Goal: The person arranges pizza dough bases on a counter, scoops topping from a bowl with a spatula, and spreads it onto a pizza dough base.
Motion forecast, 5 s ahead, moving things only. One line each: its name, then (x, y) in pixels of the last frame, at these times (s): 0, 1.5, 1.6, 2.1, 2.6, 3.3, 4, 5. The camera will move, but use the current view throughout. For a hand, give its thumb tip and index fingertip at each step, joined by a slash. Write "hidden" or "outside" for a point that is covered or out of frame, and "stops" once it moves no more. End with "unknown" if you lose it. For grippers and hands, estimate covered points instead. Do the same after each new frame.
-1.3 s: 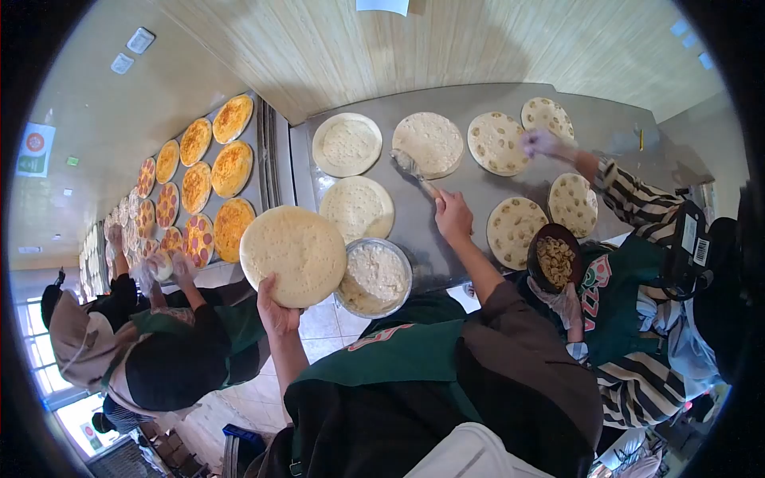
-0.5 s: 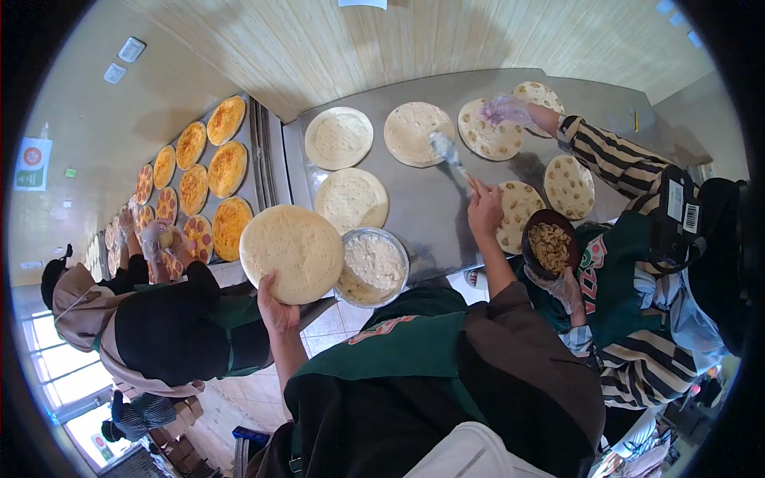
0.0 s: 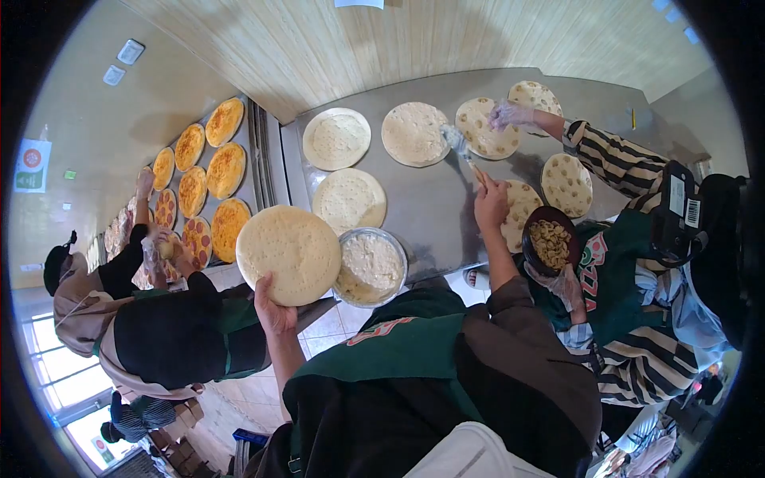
round pizza dough base: (288, 255) (289, 276) (300, 283) hidden hidden hidden (322, 283) (311, 222)
spatula with wooden handle: (465, 155) (357, 205) (350, 211) (333, 309) (382, 292) (382, 306) (362, 330) (315, 221)
left hand: (267, 276)/(267, 259) (246, 317)/(256, 282) (248, 311)/(266, 276) unknown
right hand: (480, 189)/(483, 176) (363, 262)/(364, 250) (344, 274)/(344, 253) (376, 329)/(372, 312) (411, 307)/(420, 304) (401, 314)/(394, 326) (403, 350)/(402, 334) (352, 244)/(349, 233)

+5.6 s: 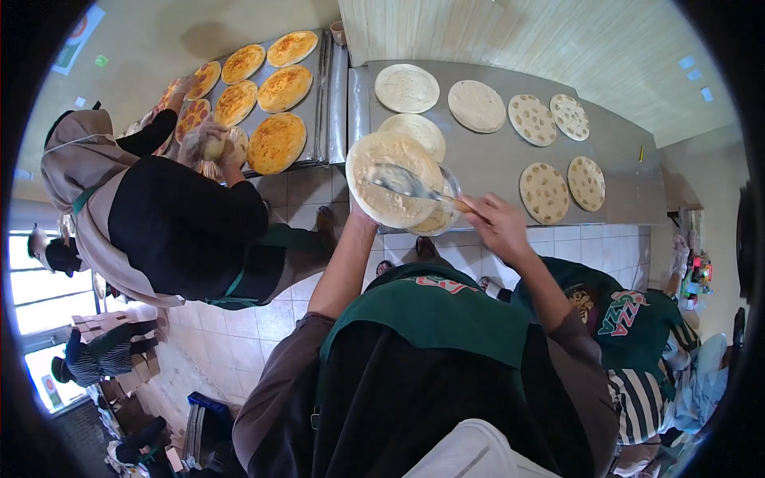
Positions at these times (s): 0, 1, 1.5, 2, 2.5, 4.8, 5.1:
round pizza dough base: (394, 179) (354, 210) (342, 228) (389, 226) (391, 229) hidden hidden
spatula with wooden handle: (428, 194) (437, 236) (449, 260) (440, 290) (436, 291) (473, 283) (490, 284)
left hand: (360, 161)/(391, 150) (318, 216)/(339, 192) (310, 238)/(336, 213) (353, 223)/(380, 198) (353, 226)/(383, 200) unknown
right hand: (469, 218)/(463, 198) (463, 245)/(462, 240) (472, 271)/(459, 272) (469, 316)/(469, 301) (468, 319)/(467, 304) (502, 316)/(500, 298) (503, 320)/(504, 300)

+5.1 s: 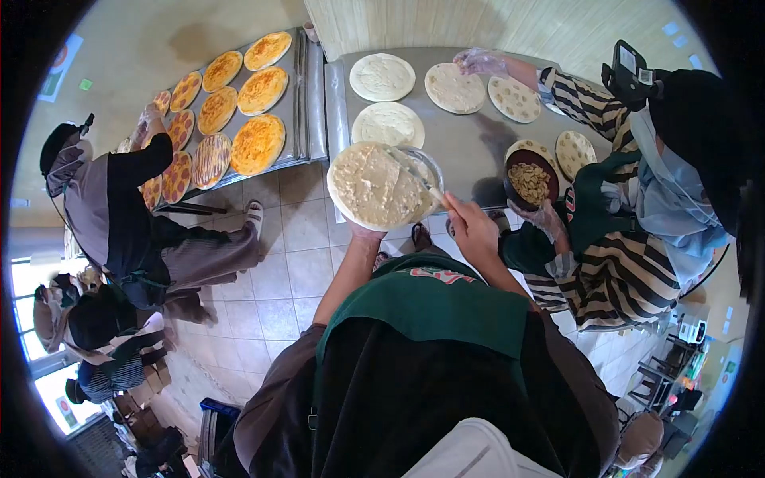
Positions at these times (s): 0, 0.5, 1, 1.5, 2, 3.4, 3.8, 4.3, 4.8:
round pizza dough base: hidden (377, 178) (378, 181) (389, 174) (390, 174) (347, 142) (343, 139) (340, 140) (336, 143)
spatula with wooden handle: (428, 186) (404, 167) (403, 183) (404, 167) (416, 205) (400, 177) (392, 181) (411, 156) (407, 167)
right hand: (449, 220)/(445, 200) (430, 199)/(426, 180) (430, 217)/(424, 195) (434, 202)/(431, 183) (457, 224)/(446, 205) (438, 198)/(430, 180) (421, 206)/(415, 189) (441, 189)/(437, 173) (440, 194)/(433, 177)

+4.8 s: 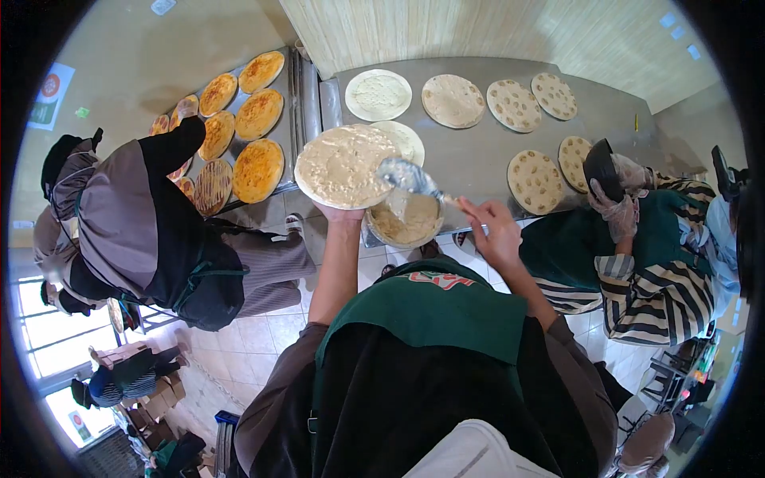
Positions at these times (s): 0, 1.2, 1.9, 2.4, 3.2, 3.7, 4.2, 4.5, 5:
round pizza dough base: (348, 166) (359, 179) hidden hidden hidden (355, 163) (356, 148) (355, 132) (353, 124)
spatula with wooden handle: (433, 190) (445, 162) (450, 161) (461, 181) (464, 195) (484, 189) (468, 178) (481, 178) (474, 193)
left hand: (308, 171)/(331, 145) (308, 181)/(337, 160) unknown
right hand: (472, 220)/(465, 201) (477, 189)/(469, 175) (486, 193)/(476, 179) (493, 207)/(483, 193) (496, 222)/(487, 207) (514, 216)/(502, 205) (499, 212)/(490, 195) (512, 216)/(502, 200) (510, 225)/(500, 209)

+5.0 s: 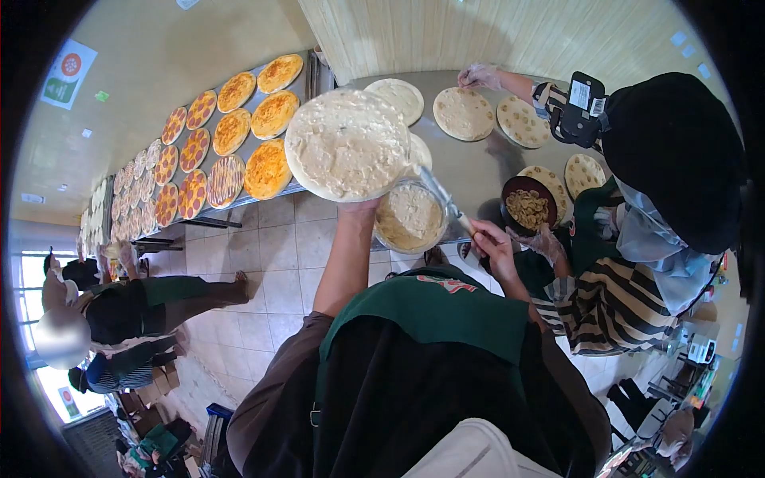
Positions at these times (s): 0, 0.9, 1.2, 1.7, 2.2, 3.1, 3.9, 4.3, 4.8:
round pizza dough base: (348, 145) hidden hidden hidden hidden hidden (346, 165) (337, 167) (335, 169)
spatula with wooden handle: (448, 204) (447, 191) (446, 200) (437, 176) (451, 179) (434, 200) (418, 181) (421, 203) (365, 199)
right hand: (477, 233)/(470, 219) (473, 220)/(467, 207) (475, 229)/(469, 215) (460, 210)/(458, 193) (471, 212)/(467, 197) (457, 220)/(452, 207) (445, 212)/(442, 195) (442, 221)/(433, 206) (417, 219)/(405, 203)

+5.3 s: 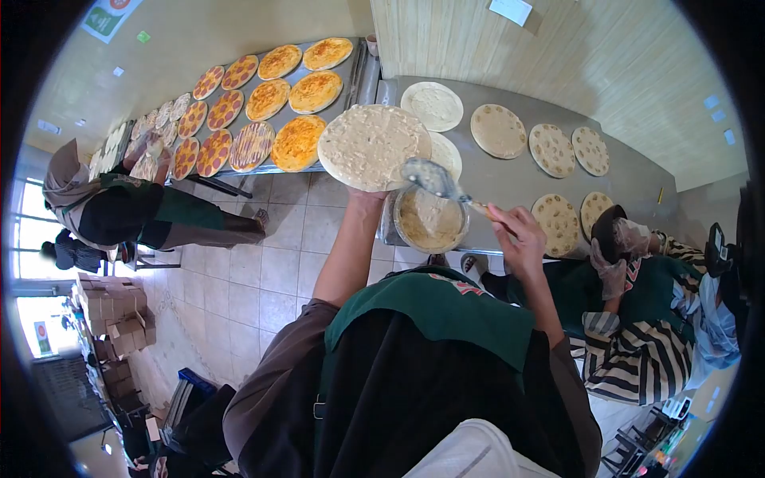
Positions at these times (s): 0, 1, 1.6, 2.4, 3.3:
round pizza dough base: (374, 148) (342, 170) (395, 139) (502, 182) (520, 185)
spatula with wooden handle: (457, 195) (471, 177) (474, 200) (568, 244) (561, 227)
left hand: (338, 146)/(367, 120) (326, 156)/(354, 129) (350, 140)/(376, 112) (471, 164)/(493, 161) (434, 132)/(419, 127)
right hand: (495, 225)/(491, 206) (491, 219)/(485, 206) (491, 240)/(484, 226) (564, 286)/(556, 268) (563, 265)/(556, 252)

